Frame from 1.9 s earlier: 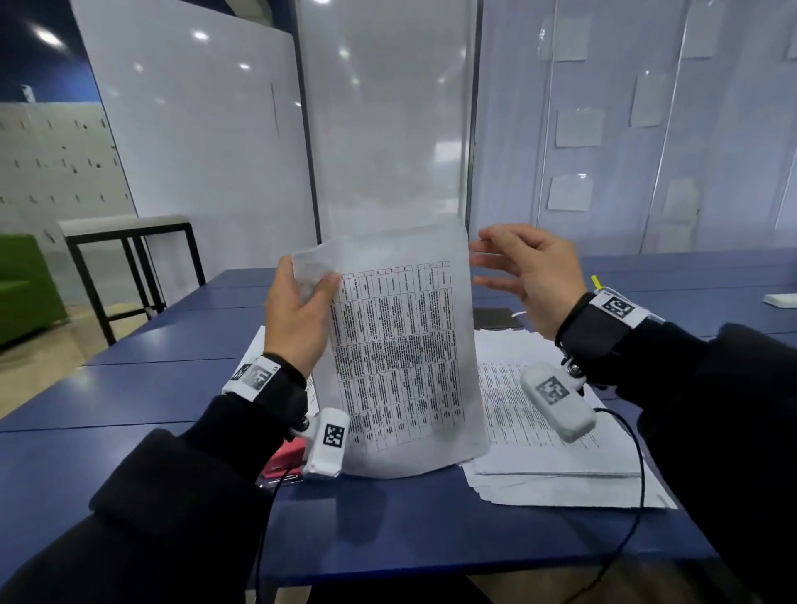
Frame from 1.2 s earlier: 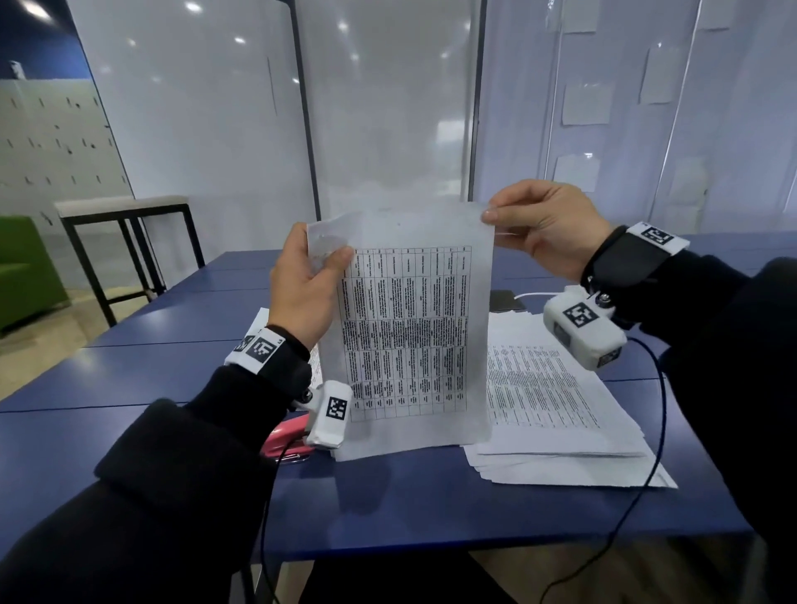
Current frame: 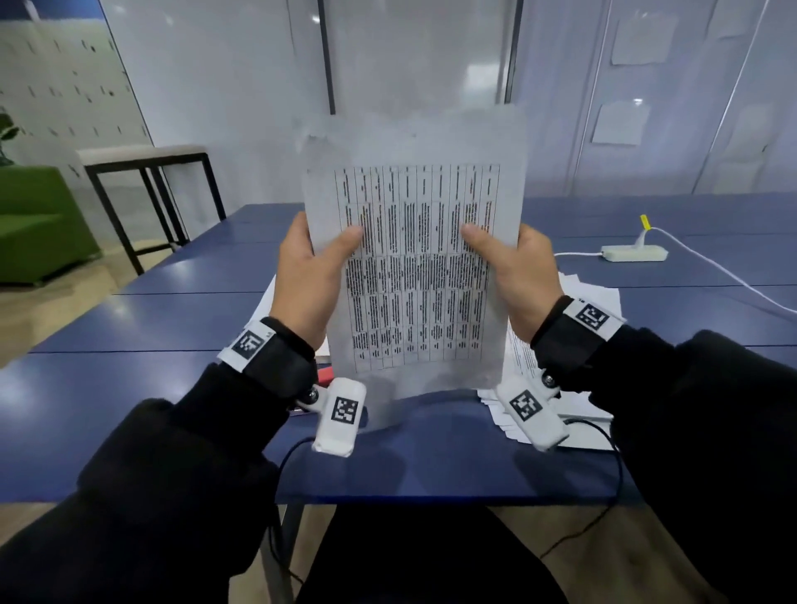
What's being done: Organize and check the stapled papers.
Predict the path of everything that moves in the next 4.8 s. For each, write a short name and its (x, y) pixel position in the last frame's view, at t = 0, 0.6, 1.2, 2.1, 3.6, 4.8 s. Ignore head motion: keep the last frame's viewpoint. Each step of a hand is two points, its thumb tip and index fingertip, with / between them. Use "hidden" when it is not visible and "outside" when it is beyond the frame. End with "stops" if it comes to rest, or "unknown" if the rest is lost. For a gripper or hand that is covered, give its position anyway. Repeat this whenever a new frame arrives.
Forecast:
set of printed sheets: (415, 268) (407, 282) (204, 240) (334, 327) (351, 333) (360, 339)
red stapler: (325, 376) (325, 376) (325, 376) (504, 196) (484, 226) (490, 234)
left hand: (355, 232)/(343, 212) (365, 282)/(357, 264) (169, 246)/(164, 228) (307, 293)/(298, 292) (330, 293)/(321, 293) (338, 297)/(332, 296)
right hand: (466, 229)/(467, 223) (457, 271)/(456, 268) (334, 310)/(341, 314) (508, 156)/(501, 186) (512, 191)/(481, 224) (533, 190)/(503, 223)

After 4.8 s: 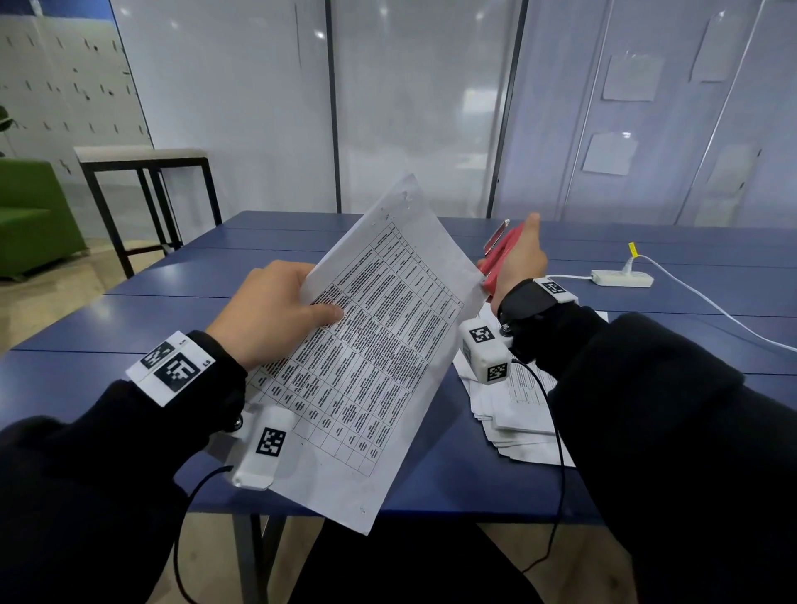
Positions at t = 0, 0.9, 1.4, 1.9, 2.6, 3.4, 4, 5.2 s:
set of printed sheets: (361, 350) (349, 353) (322, 352) (311, 348) (296, 311) (308, 309) stops
red stapler: (499, 255) (483, 263) (466, 398) hidden hidden hidden hidden hidden
left hand: (342, 308)/(337, 306) (333, 309)/(328, 305) (281, 338)/(287, 328) (271, 346)/(271, 331) (236, 339)/(231, 316) (254, 336)/(245, 334) (245, 346)/(246, 341) (238, 342)/(228, 343)
right hand: (532, 215)/(503, 244) (493, 222)/(478, 244) (428, 383)/(454, 382) (368, 372)/(373, 390) (336, 347)/(342, 352) (351, 341)/(357, 339) (343, 355)/(352, 340) (351, 352)/(350, 353)

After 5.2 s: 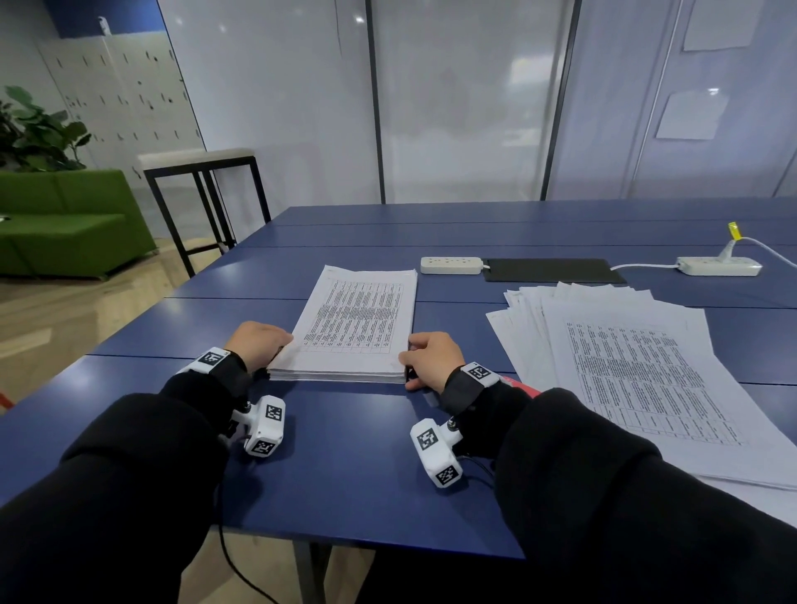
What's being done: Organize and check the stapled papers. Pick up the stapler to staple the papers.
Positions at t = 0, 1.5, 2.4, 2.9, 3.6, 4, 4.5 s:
red stapler: hidden hidden (536, 414) (511, 430) (443, 411) (448, 366) (494, 377)
set of printed sheets: (648, 380) (648, 380) (648, 380) (668, 388) (714, 387) (644, 447) (624, 458)
left hand: (288, 348)/(278, 350) (290, 388)/(299, 356) (451, 384)/(474, 352) (475, 436)/(489, 419) (415, 408)/(426, 395) (420, 386)/(417, 369) (480, 406)/(476, 378)
right hand: (402, 360)/(401, 360) (383, 375)/(402, 351) (622, 339)/(687, 358) (718, 383)/(752, 378) (741, 327)/(721, 323) (598, 364)/(586, 346) (557, 442)/(534, 369)

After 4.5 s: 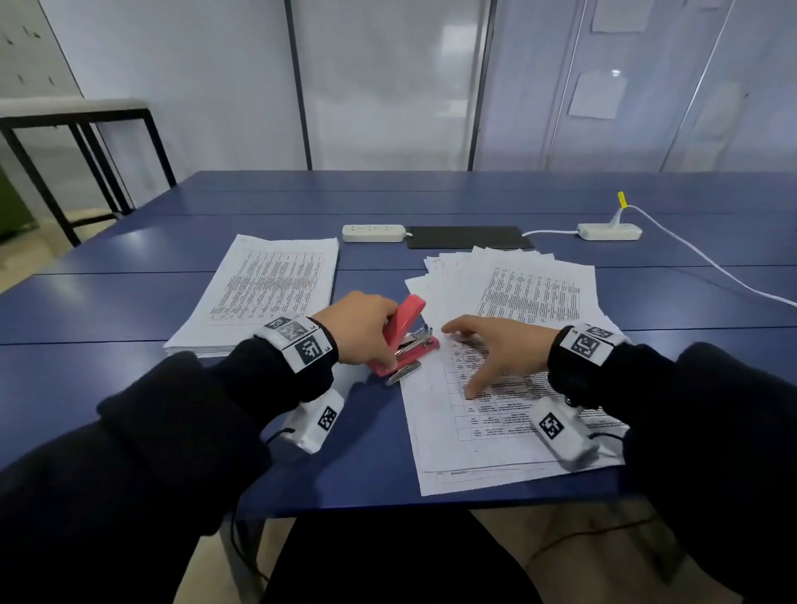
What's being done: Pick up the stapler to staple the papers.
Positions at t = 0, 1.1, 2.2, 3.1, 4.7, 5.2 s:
red stapler: (403, 338) (459, 354) (433, 356) (420, 289) hidden hidden
left hand: (393, 366)/(388, 340) (439, 363)/(429, 356) (414, 373)/(413, 358) (408, 323)/(410, 313) unknown
right hand: (464, 394)/(447, 329) (478, 394)/(466, 319) (459, 373)/(450, 319) (445, 293)/(431, 300) unknown

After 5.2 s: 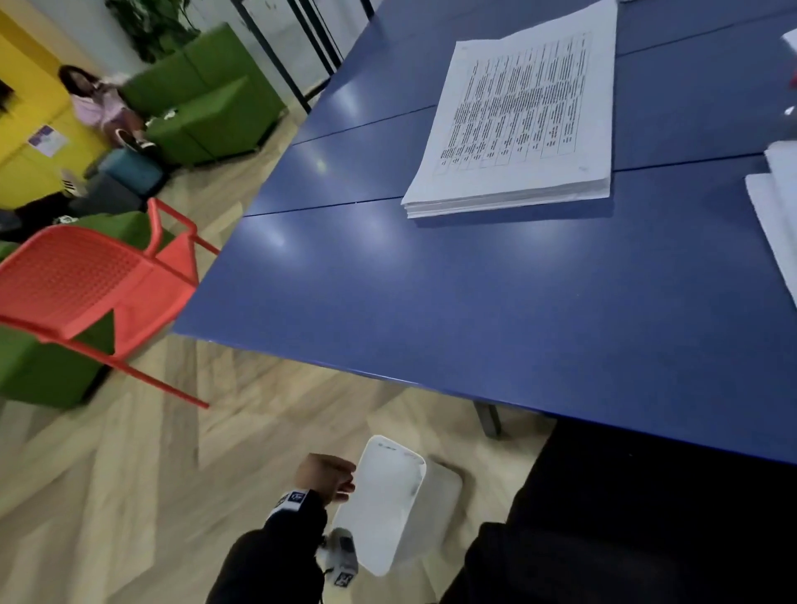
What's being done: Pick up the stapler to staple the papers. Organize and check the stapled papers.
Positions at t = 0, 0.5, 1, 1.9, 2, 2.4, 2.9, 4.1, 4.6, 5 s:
set of printed sheets: (778, 218) (778, 218) (778, 218) outside outside hidden hidden hidden hidden hidden

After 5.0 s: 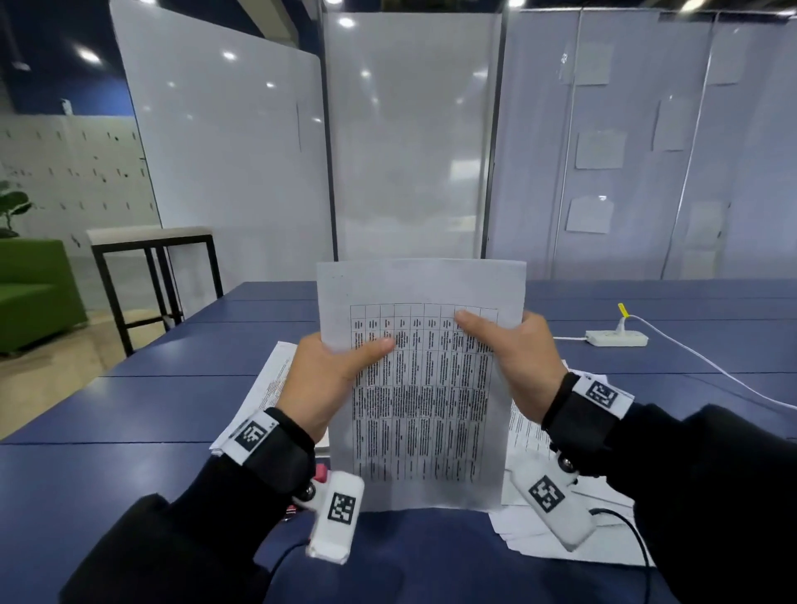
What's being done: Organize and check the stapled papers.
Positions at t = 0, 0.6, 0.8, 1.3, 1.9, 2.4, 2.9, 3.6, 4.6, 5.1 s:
red stapler: (318, 475) (318, 475) (318, 475) (318, 475) (312, 476) (480, 368) (485, 387) (492, 383) (470, 465) (470, 465)
set of printed sheets: (421, 389) (420, 392) (412, 391) (225, 383) (126, 497) (321, 505) (343, 506) (345, 497) (355, 382) (346, 392)
left hand: (393, 343)/(386, 325) (392, 364)/(385, 354) (383, 368)/(377, 352) (197, 335)/(198, 314) (158, 427)/(147, 415) (332, 438)/(308, 435) (347, 443)/(336, 433) (344, 432)/(340, 426) (333, 372)/(326, 359) (322, 388)/(318, 388)
right hand: (460, 316)/(460, 307) (455, 338)/(455, 327) (450, 339)/(449, 327) (353, 374)/(359, 395) (298, 469)/(319, 470) (476, 322)/(479, 335) (495, 343)/(480, 358) (488, 343)/(485, 355) (409, 342)/(406, 343) (413, 361)/(401, 361)

